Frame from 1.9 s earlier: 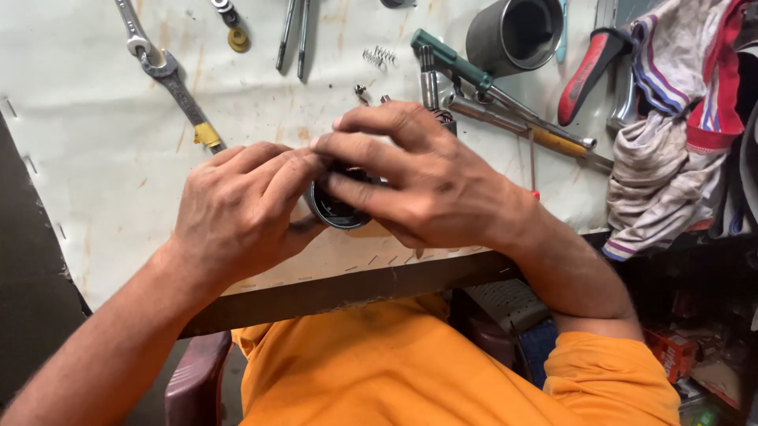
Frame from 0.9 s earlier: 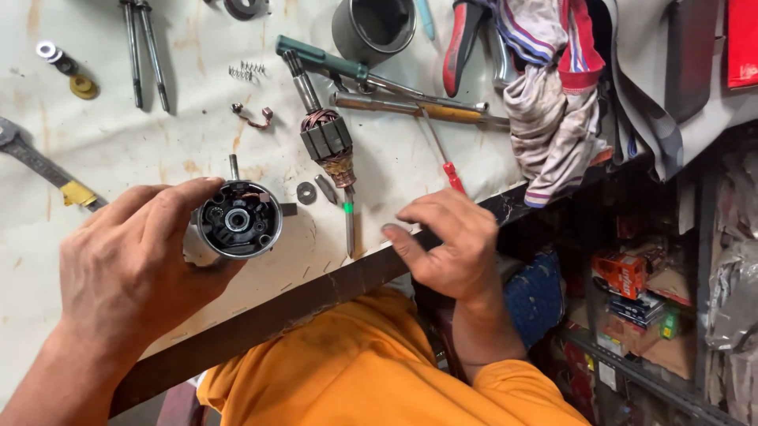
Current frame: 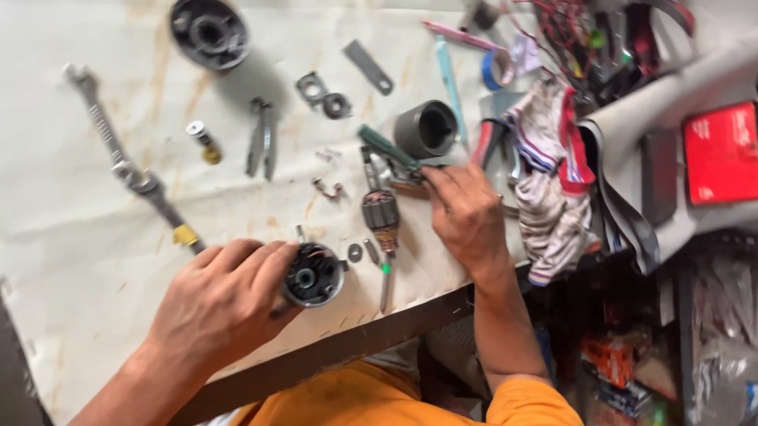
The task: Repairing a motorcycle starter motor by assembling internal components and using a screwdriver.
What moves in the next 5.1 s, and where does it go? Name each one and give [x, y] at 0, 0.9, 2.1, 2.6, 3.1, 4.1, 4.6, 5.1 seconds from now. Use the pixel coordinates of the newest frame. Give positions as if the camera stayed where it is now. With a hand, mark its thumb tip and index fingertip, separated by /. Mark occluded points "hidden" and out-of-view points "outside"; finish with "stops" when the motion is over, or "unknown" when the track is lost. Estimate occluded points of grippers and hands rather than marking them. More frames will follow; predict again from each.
round metal starter motor end cap with brush holder: [310, 275] [309, 270] [314, 265] [316, 272] [310, 265] [304, 254] [293, 239] [298, 236]
green-handled screwdriver: [415, 167] [390, 223] [369, 248] [368, 258] [371, 301] [393, 309] [387, 310] [377, 303]
left hand: [296, 298]/[287, 245] [295, 289]/[285, 245] [294, 282]/[289, 237] [294, 285]/[291, 239] [299, 282]/[288, 232] [267, 248]/[282, 226] [263, 229]/[272, 214] [266, 231]/[273, 216]
right hand: [429, 186]/[428, 169] [352, 255]/[388, 157] [362, 259]/[386, 193] [351, 273]/[360, 239] [375, 300]/[419, 307] [404, 324]/[443, 326] [420, 322]/[436, 319] [413, 313]/[439, 307]

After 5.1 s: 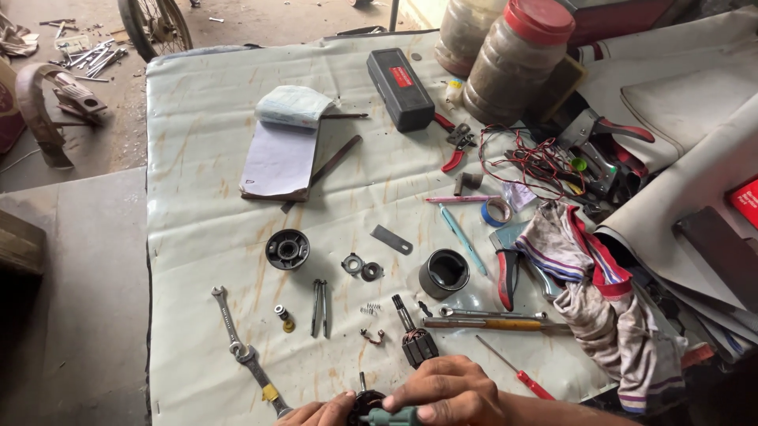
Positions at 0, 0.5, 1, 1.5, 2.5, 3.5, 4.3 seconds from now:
round metal starter motor end cap with brush holder: [368, 409] [370, 406] [371, 410] [375, 417] [376, 425] [365, 412] [371, 421]
green-handled screwdriver: [388, 417] [388, 409] [392, 408] [392, 420] [380, 417] [368, 365] [355, 370]
left hand: [342, 408]/[345, 392] [339, 404]/[347, 384] [340, 407]/[346, 386] [344, 417]/[350, 396] outside/[351, 398] outside/[335, 407] outside/[340, 412]
right hand: [422, 425]/[428, 405] [405, 418]/[409, 395] [400, 422]/[414, 389] outside/[416, 403] outside/[397, 402] [398, 366]/[385, 329] [378, 400]/[357, 350]

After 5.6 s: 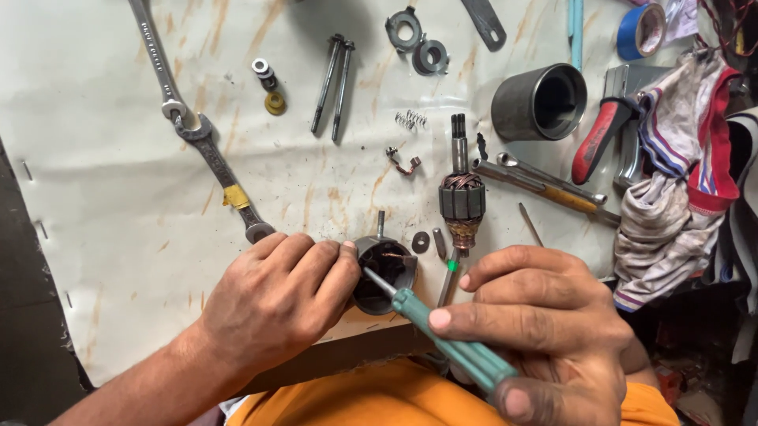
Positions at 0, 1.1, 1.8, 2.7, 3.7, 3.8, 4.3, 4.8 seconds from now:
round metal starter motor end cap with brush holder: [383, 275] [382, 288] [374, 294] [369, 290] [373, 290] [374, 295] [371, 334] [371, 334]
green-handled screwdriver: [436, 328] outside [510, 233] hidden [516, 211] stops
carbon brush pair with copper lead: [403, 163] [403, 163] [403, 163] [395, 162] [402, 276] [404, 277] [399, 312] [413, 357]
left hand: [338, 264]/[341, 251] [352, 285]/[334, 259] [369, 302]/[349, 236] [365, 304]/[340, 237] [382, 319]/[338, 243] [377, 331]/[337, 253] [366, 356]/[384, 335] [381, 359]/[386, 361]
right hand: [506, 401]/[474, 353] outside [494, 232]/[521, 204] [392, 185]/[406, 164] [410, 302]/[409, 281] [413, 303]/[413, 286] [407, 334]/[414, 315] [503, 395]/[412, 357]

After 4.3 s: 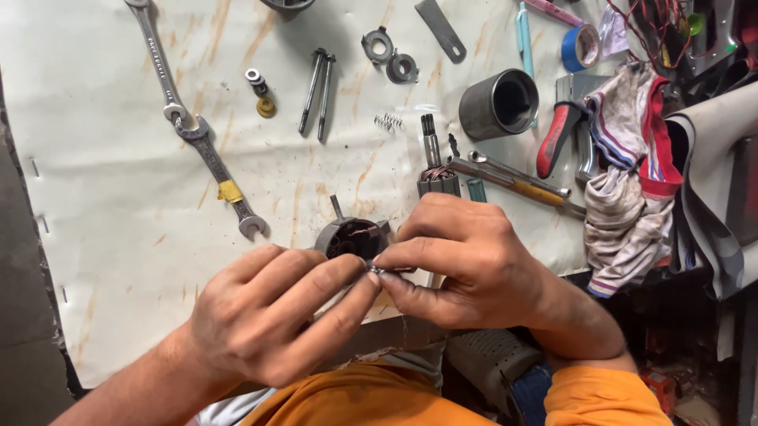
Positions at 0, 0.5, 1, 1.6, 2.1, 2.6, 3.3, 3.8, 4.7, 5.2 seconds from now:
green-handled screwdriver: [476, 191] [476, 191] [476, 191] [476, 191] [476, 191] [476, 191] [476, 191] [476, 191] [476, 191] [491, 227]
carbon brush pair with copper lead: [377, 270] [391, 303] [392, 301] [373, 264] [362, 252] [355, 250] [355, 244] [350, 246] [342, 248] [350, 245]
left hand: [348, 299]/[362, 272] [361, 295]/[364, 285] [362, 295]/[367, 287] [347, 289]/[348, 248] [348, 270]/[337, 252] [349, 266]/[341, 252] [346, 259]/[336, 247] [342, 263]/[336, 256] [343, 266]/[344, 248] [343, 258]/[335, 254]
right hand: [383, 278]/[388, 256] [466, 314]/[387, 283] [382, 280]/[375, 277] [370, 271]/[368, 255] [374, 263]/[372, 248] [377, 255]/[361, 240] [368, 252]/[359, 235] [369, 244]/[365, 235] [482, 244]/[499, 203] [497, 239]/[509, 193]

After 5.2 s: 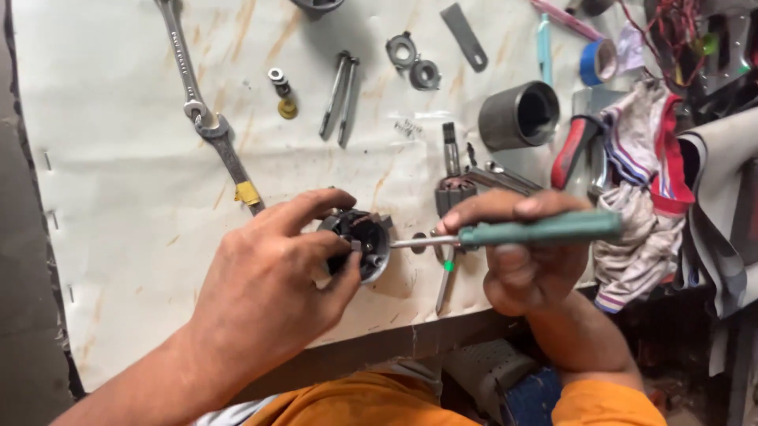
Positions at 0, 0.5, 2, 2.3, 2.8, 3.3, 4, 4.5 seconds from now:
green-handled screwdriver: [507, 234] [445, 226] [441, 242] [441, 247] [444, 251] [442, 235] [446, 248] [437, 238]
right hand: [509, 245]/[522, 201] [456, 250]/[469, 214] [445, 272]/[449, 240] [438, 277]/[447, 245] [436, 280]/[446, 246] [447, 274]/[460, 210] [521, 258]/[438, 248] [451, 271]/[461, 243]

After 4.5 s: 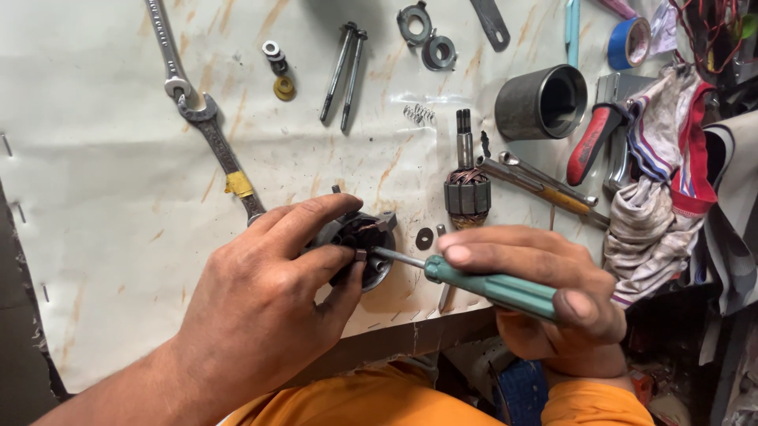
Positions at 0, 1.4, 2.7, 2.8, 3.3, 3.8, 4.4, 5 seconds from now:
green-handled screwdriver: [474, 280] [474, 292] [470, 306] [466, 306] [457, 305] [464, 312] [454, 320] [463, 317]
carbon brush pair with copper lead: [360, 254] [361, 255] [363, 267] [364, 266] [362, 267] [363, 271] stops
left hand: [357, 268]/[345, 258] [356, 268]/[345, 262] [354, 282]/[351, 262] [353, 282]/[351, 262] [354, 285]/[348, 267] [354, 287]/[350, 272] [352, 294]/[348, 278] [353, 293]/[346, 279]
right hand: [476, 301]/[497, 279] [500, 339]/[565, 315] [504, 389]/[542, 347] [512, 377]/[543, 359] [509, 380]/[540, 367] [524, 383]/[545, 372] [502, 397]/[515, 365] [497, 409]/[540, 343]

